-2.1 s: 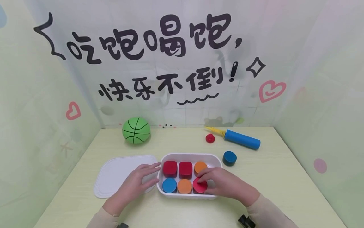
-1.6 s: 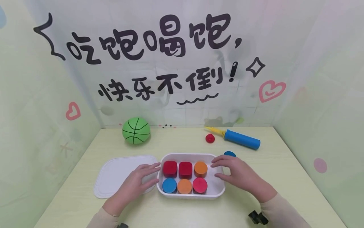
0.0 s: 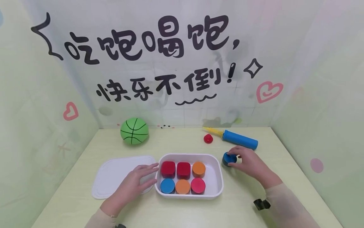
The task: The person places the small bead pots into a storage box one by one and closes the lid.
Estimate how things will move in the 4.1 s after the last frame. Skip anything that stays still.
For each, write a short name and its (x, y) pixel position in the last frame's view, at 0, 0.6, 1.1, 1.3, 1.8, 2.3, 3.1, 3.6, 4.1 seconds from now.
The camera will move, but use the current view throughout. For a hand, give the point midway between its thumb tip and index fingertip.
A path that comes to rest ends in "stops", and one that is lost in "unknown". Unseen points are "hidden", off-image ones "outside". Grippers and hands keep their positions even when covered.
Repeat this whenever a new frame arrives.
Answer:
round blue bead pot: (229, 159) (224, 160) (217, 167) (214, 171) (211, 176) (211, 179) stops
left hand: (158, 176) (158, 176) (158, 175) (158, 176) (158, 176) (158, 175) (158, 175) (155, 175) (116, 171)
right hand: (229, 160) (225, 163) (217, 173) (214, 176) (211, 181) (210, 183) (219, 173) stops

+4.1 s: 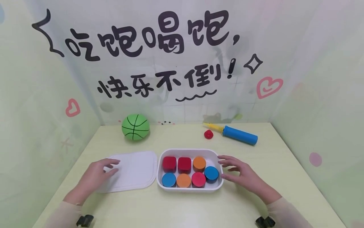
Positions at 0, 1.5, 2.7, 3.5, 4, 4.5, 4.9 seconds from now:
white storage box lid: (127, 171) (125, 171) (149, 153) (185, 163) (188, 164) (192, 157) (193, 157)
left hand: (118, 167) (96, 166) (115, 150) (150, 157) (152, 158) stops
right hand: (220, 170) (220, 170) (220, 170) (221, 169) (227, 165) (232, 164) (236, 158)

